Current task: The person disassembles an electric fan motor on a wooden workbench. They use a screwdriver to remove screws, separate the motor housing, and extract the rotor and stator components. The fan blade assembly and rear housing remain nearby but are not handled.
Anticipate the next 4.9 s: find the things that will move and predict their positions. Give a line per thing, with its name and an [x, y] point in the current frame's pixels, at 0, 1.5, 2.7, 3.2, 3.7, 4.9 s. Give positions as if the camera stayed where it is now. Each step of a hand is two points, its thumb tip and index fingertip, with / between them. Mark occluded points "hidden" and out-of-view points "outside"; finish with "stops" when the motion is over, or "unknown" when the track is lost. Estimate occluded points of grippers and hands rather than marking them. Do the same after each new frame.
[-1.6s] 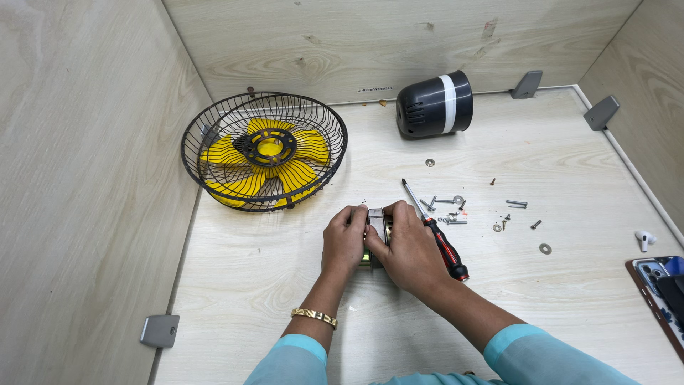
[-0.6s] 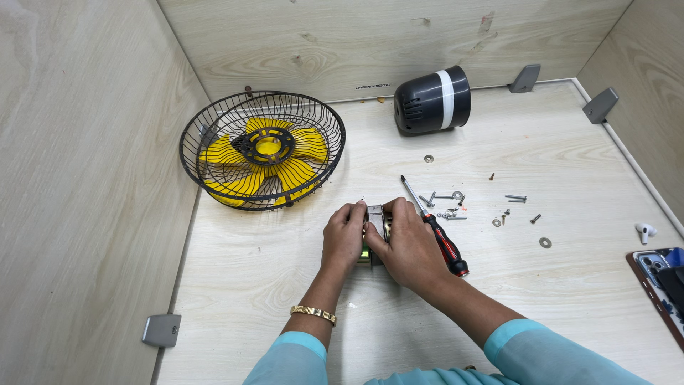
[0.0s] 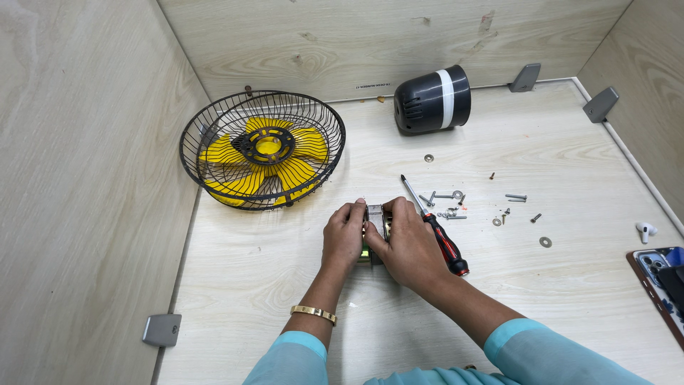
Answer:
motor stator with copper windings and rotor shaft: [375, 219] [375, 235] stops
brass-colored front motor cover: [387, 228] [392, 242] [393, 236] stops
brass-colored rear motor cover: [364, 251] [362, 243] [360, 235] [362, 240] [359, 235] hidden
long silver motor bolt: hidden hidden [415, 198] [455, 225] [497, 251] [497, 251]
left hand: [361, 200]/[369, 218] [365, 199]/[369, 219] [360, 205]/[367, 212] [365, 205]/[353, 211] [400, 259]/[352, 200] [365, 276]/[376, 199]
right hand: [367, 225]/[387, 217] [379, 210]/[388, 209] [427, 207]/[426, 206] [458, 219]/[464, 216] [391, 225]/[399, 206] [390, 275]/[395, 214]

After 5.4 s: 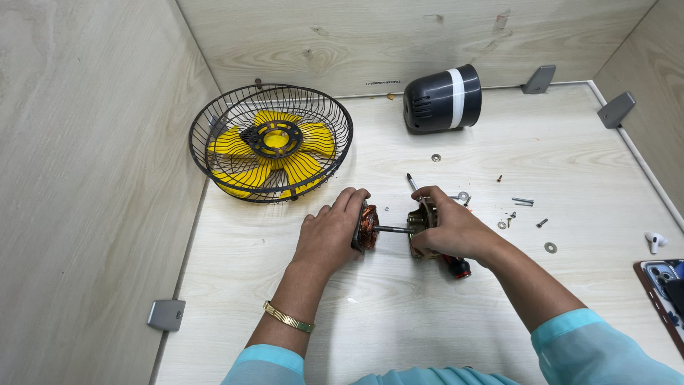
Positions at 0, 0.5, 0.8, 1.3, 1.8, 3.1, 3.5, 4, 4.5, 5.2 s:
brass-colored front motor cover: [421, 228] [415, 223] [414, 227] [397, 226] [403, 229] [429, 219] stops
brass-colored rear motor cover: hidden hidden hidden [338, 201] [339, 202] [346, 217] [354, 219] [354, 217] [347, 224] [302, 225]
left hand: [359, 265]/[367, 196] [357, 263]/[365, 196] [361, 259]/[366, 196] [363, 253]/[362, 188] [357, 257]/[363, 184] [346, 261]/[351, 191] [357, 259]/[343, 207] [367, 249]/[360, 187] [358, 244]/[357, 194] [301, 222]/[294, 196]
right hand: [420, 249]/[422, 200] [425, 217]/[407, 203] [422, 219]/[405, 207] [419, 218]/[407, 194] [415, 216]/[411, 209] [361, 258]/[374, 197] [358, 259]/[375, 198] [361, 262]/[375, 201] [362, 263]/[369, 204] [370, 261]/[383, 203]

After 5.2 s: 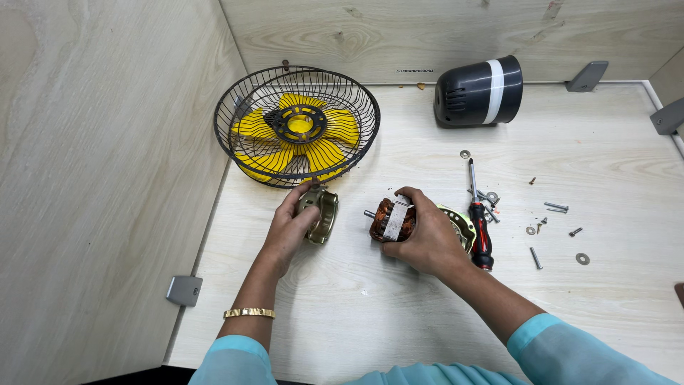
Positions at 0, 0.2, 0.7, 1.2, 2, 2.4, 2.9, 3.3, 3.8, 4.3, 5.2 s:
motor stator with copper windings and rotor shaft: [394, 220] [393, 219] [394, 220] [405, 217] [392, 201] [392, 202] [395, 202] [395, 202] [396, 200] stops
brass-colored rear motor cover: [318, 214] [333, 221] [342, 217] [325, 208] stops
left hand: [318, 211]/[313, 184] [315, 208]/[311, 185] [335, 219]/[321, 194] [419, 231]/[398, 182] [401, 227]/[360, 194] [408, 222]/[356, 192] [406, 223]/[363, 197] [403, 217]/[373, 200] [413, 211]/[374, 189] [406, 218]/[382, 197] [387, 200]/[390, 168]
right hand: [384, 256]/[403, 198] [383, 254]/[403, 194] [386, 255]/[403, 191] [393, 259]/[403, 176] [398, 232]/[416, 186] [405, 227]/[415, 180] [428, 222]/[418, 182] [417, 218]/[417, 190] [411, 215]/[424, 203] [408, 223]/[412, 209] [394, 219]/[398, 211]

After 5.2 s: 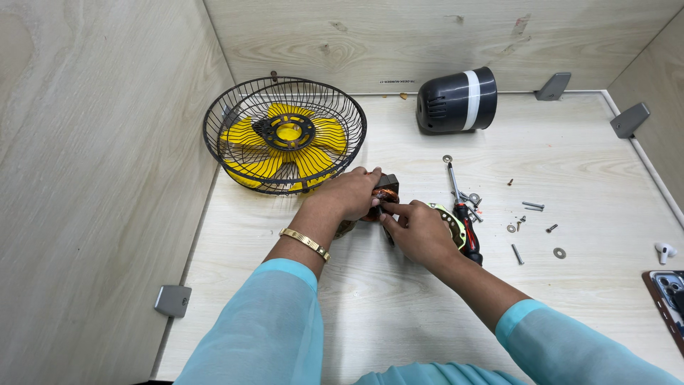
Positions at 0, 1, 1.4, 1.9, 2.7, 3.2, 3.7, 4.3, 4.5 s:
motor stator with copper windings and rotor shaft: [385, 197] [381, 203] [380, 203] [373, 204] [377, 202] stops
left hand: [375, 202]/[377, 171] [372, 185]/[373, 188] [375, 185]/[376, 178] [368, 188]/[373, 180] [377, 187]/[378, 179] stops
right hand: [383, 219]/[386, 212] [399, 193]/[398, 189] [391, 213]/[387, 199] [385, 213]/[378, 198] [391, 219]/[387, 204] [383, 230]/[381, 201] [380, 238]/[379, 211] [381, 233]/[383, 220] [382, 236]/[389, 229]

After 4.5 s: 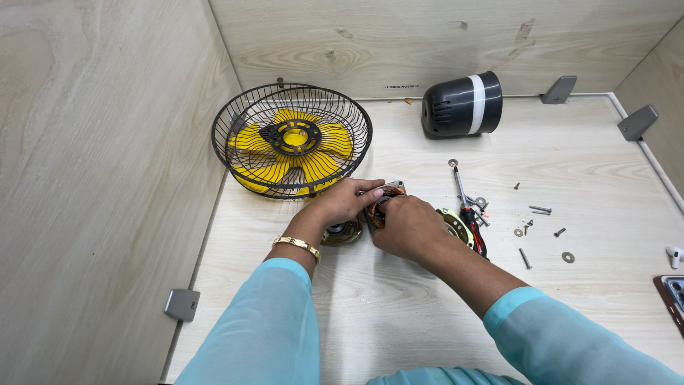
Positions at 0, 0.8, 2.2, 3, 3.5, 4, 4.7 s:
right hand: [387, 241]/[395, 234] [392, 217]/[401, 214] [395, 220]/[398, 226] [397, 219]/[398, 219] [401, 221]/[399, 214] [412, 231]/[411, 230] [427, 197]/[434, 196]

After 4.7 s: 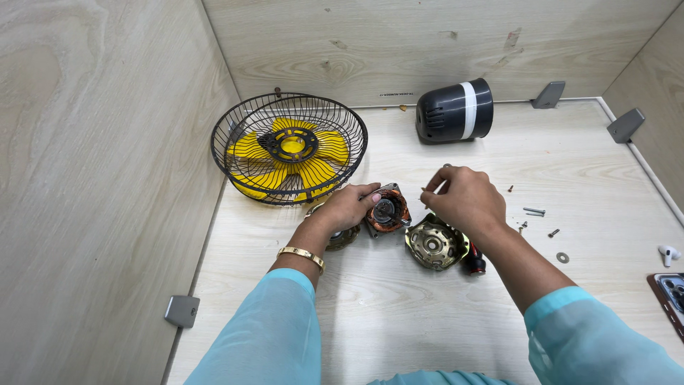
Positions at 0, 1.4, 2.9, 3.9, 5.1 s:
brass-colored front motor cover: [435, 242] [435, 242] [442, 234] [465, 226] [465, 226]
left hand: [380, 197]/[378, 188] [394, 200]/[374, 189] [400, 228]/[369, 202] [393, 234]/[375, 206] [374, 212]/[373, 210]
right hand: [425, 201]/[432, 199] [409, 226]/[415, 225] [409, 266]/[409, 234] [397, 237]/[409, 198] [379, 245]/[409, 198]

